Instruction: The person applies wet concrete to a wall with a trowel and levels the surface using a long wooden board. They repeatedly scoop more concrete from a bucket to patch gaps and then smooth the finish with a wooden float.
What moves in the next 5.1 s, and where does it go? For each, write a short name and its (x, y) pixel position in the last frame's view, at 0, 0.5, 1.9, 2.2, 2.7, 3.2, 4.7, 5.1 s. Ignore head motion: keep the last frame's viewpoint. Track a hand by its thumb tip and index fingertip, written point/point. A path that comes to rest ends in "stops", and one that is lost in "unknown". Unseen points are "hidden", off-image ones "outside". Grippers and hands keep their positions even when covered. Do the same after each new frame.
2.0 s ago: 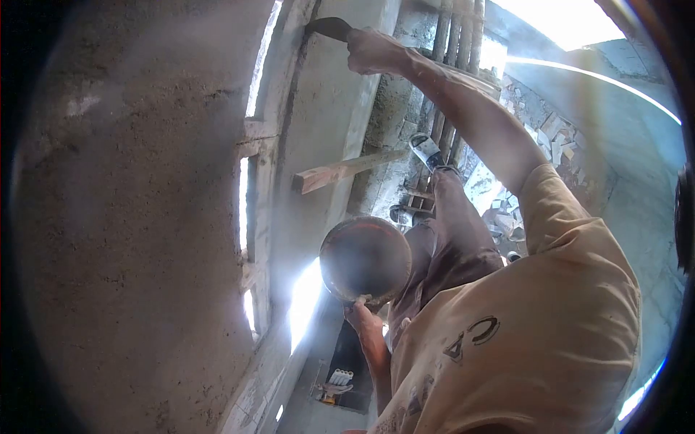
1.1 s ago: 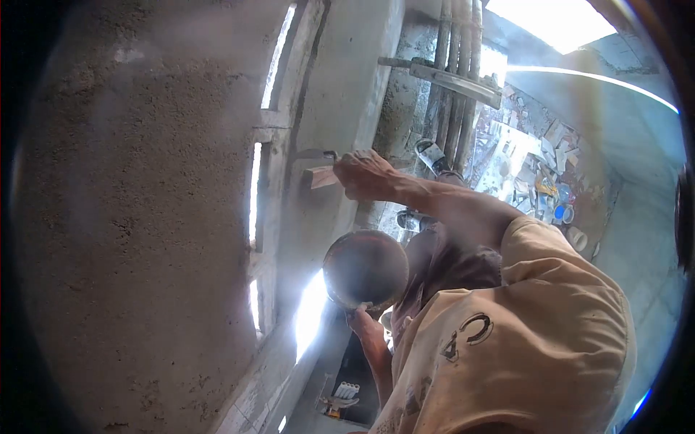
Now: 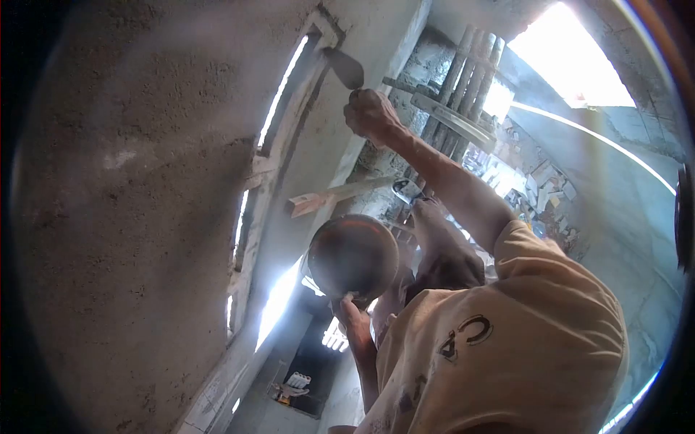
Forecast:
mortar bucket with orange-stained interior: (353, 259) (355, 272) (317, 334) (319, 336) (312, 336) (307, 346) (319, 314) (317, 320)
pointed metal trowel: (345, 68) (327, 111) (257, 289) (264, 298) (275, 289) (271, 321) (329, 299) (336, 293)
left hand: (360, 301)/(350, 293) (364, 307)/(355, 300) (328, 358)/(324, 354) (330, 357)/(324, 354) (325, 357)/(318, 356) (318, 365)/(315, 359) (338, 337)/(333, 328) (341, 342)/(328, 336)
right hand: (350, 109)/(358, 113) (338, 157)/(341, 151) (276, 313)/(282, 310) (280, 315)/(285, 313) (285, 299)/(287, 294) (282, 326)/(282, 321) (343, 293)/(341, 283) (356, 285)/(361, 273)

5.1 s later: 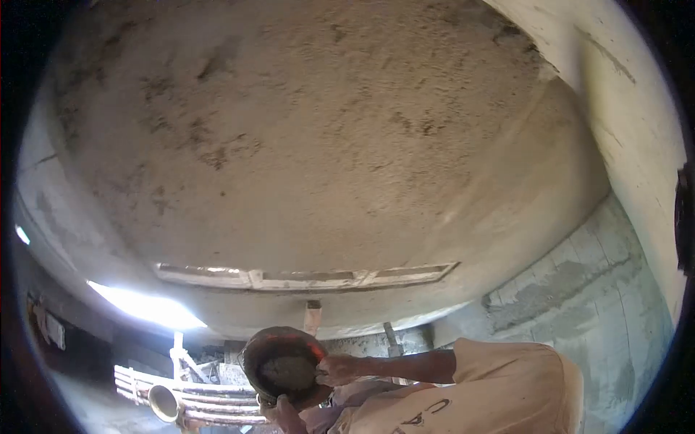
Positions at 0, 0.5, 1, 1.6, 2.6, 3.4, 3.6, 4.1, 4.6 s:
mortar bucket with orange-stained interior: (287, 367) (255, 402) outside (242, 398) outside (213, 409) (216, 413) outside (232, 421)
pointed metal trowel: (291, 372) (226, 360) (161, 153) (269, 399) (100, 204) (227, 401) (201, 387) (147, 300) (222, 394)
left hand: (283, 398)/(268, 385) (266, 431)/(252, 423) outside (249, 427)/(238, 419) outside outside/(217, 432) outside/(216, 431) outside outside
right hand: (320, 382)/(325, 380) (276, 360)/(262, 344) (198, 182)/(200, 165) (282, 386)/(269, 378) (117, 225)/(129, 216) (251, 402)/(249, 392) (227, 389)/(228, 376) (160, 300)/(172, 295) (245, 382)/(240, 375)

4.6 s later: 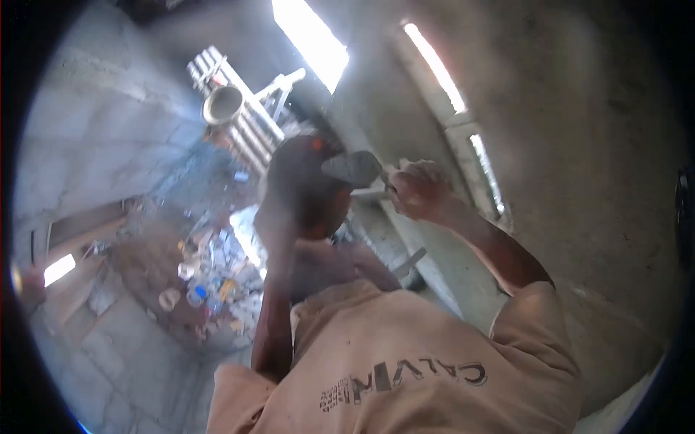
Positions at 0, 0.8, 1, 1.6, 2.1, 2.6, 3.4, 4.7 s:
mortar bucket with orange-stained interior: (306, 188) (298, 189) (270, 208) (287, 198) (364, 180) (346, 168) (254, 231) (377, 201)
pointed metal trowel: (354, 168) (376, 91) (373, 5) (349, 155) (373, 187) (366, 165) hidden (390, 230)
left hand: (284, 212)/(279, 196) (277, 219)/(270, 201) (257, 238)/(249, 220) (267, 223)/(263, 207) (338, 200)/(334, 171) (316, 194)/(311, 168) (241, 262)/(231, 248) (347, 219)/(342, 195)
right hand: (393, 188)/(397, 177) (447, 144)/(451, 120) (519, 71)/(500, 70) (402, 168)/(399, 158) (397, 197)/(398, 189) (397, 198)/(405, 191) (637, 105)/(625, 80) (404, 241)/(408, 227)

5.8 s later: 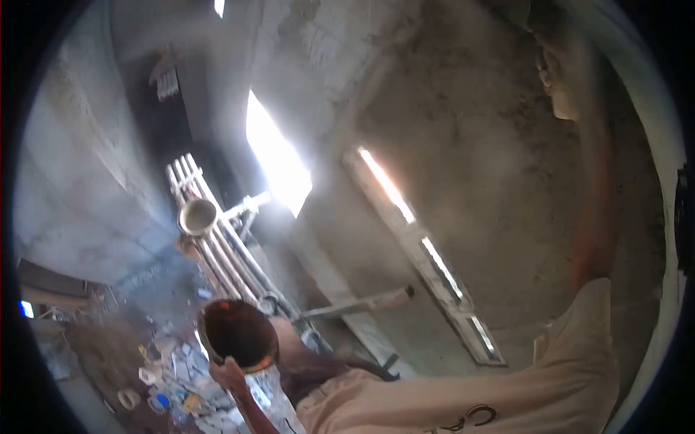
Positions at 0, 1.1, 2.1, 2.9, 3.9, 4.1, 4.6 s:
mortar bucket with orange-stained interior: (238, 336) (362, 287) (273, 325) (374, 313) (288, 329) (276, 325) (346, 313)
pointed metal trowel: (521, 13) (354, 316) (449, 271) (380, 312) (394, 333) (548, 215) (363, 319)
left hand: (230, 362)/(219, 351) (342, 300)/(340, 278) (262, 350)/(254, 335) (352, 321)/(354, 303) (282, 337)/(276, 317) (259, 348)/(252, 330) (322, 324)/(321, 307)
right hand: (508, 112)/(507, 100) (366, 319)/(371, 316) (513, 314)/(494, 294) (400, 322)/(399, 311) (457, 341)/(446, 332) (524, 245)/(517, 247) (383, 332)/(386, 323)

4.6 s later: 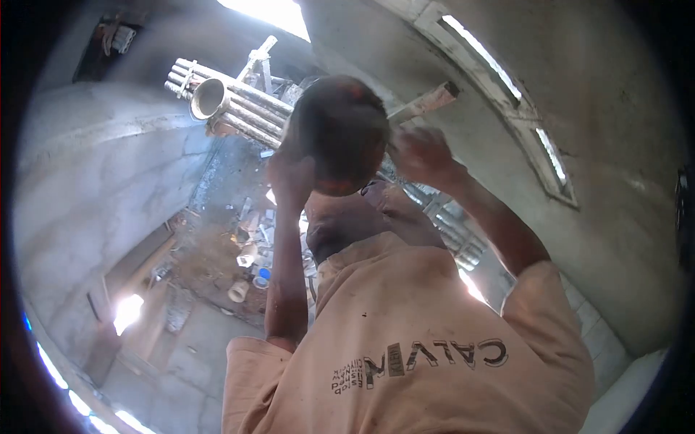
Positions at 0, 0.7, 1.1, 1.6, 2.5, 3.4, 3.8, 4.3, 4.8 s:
mortar bucket with orange-stained interior: (338, 135) (419, 108) (411, 112) (332, 110) (264, 175) (418, 107) (405, 106) (303, 124) (243, 171)
pointed metal trowel: (364, 138) (405, 123) (383, 124) (394, 73) hidden (438, 106) (387, 119) outside hidden
left hand: (306, 159)/(304, 136) (374, 118)/(392, 77) (362, 130)/(369, 90) (303, 147)/(298, 130) (253, 203)/(243, 194) (378, 114)/(394, 70) (356, 124)/(357, 90) (281, 164)/(274, 142) (243, 209)/(230, 192)
right hand: (398, 152)/(399, 138) (420, 147)/(425, 142) (405, 155)/(402, 158) (426, 114)/(440, 107) (671, 229)/(668, 211) (442, 141)/(447, 129) (405, 144)/(410, 149) (415, 44)/(434, 21) unknown

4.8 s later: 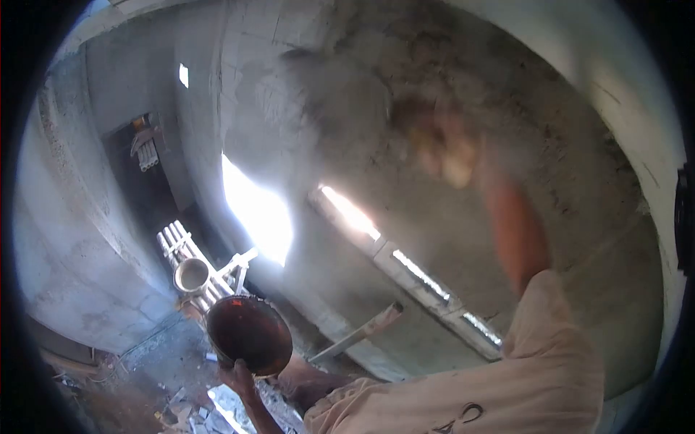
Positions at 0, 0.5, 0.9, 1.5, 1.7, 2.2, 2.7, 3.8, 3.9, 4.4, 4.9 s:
mortar bucket with orange-stained interior: (249, 335) (289, 316) (355, 295) (360, 294) (363, 294) (354, 301) (291, 315) (321, 291) (337, 283) (369, 284) (388, 294)
pointed metal trowel: (342, 95) (392, 289) (354, 306) (360, 302) (354, 307) (348, 308) (356, 204) (333, 298) (344, 293) (377, 285) (369, 313)
left hand: (241, 362)/(231, 347) (270, 332)/(264, 319) (330, 299)/(332, 286) (334, 298)/(344, 274) (337, 299)/(349, 276) (331, 314)/(325, 301) (274, 341)/(269, 325) (302, 304)/(296, 295) (318, 299)/(312, 288) (338, 294)/(345, 265) (355, 302)/(370, 273)
right hand: (432, 115)/(414, 113) (418, 304)/(417, 297) (365, 322)/(362, 313) (367, 317)/(369, 311) (367, 317)/(369, 312) (362, 328)/(361, 334) (394, 236)/(401, 226) (365, 317)/(363, 309) (352, 318)/(349, 305) (376, 310)/(374, 295) (372, 324)/(372, 319)

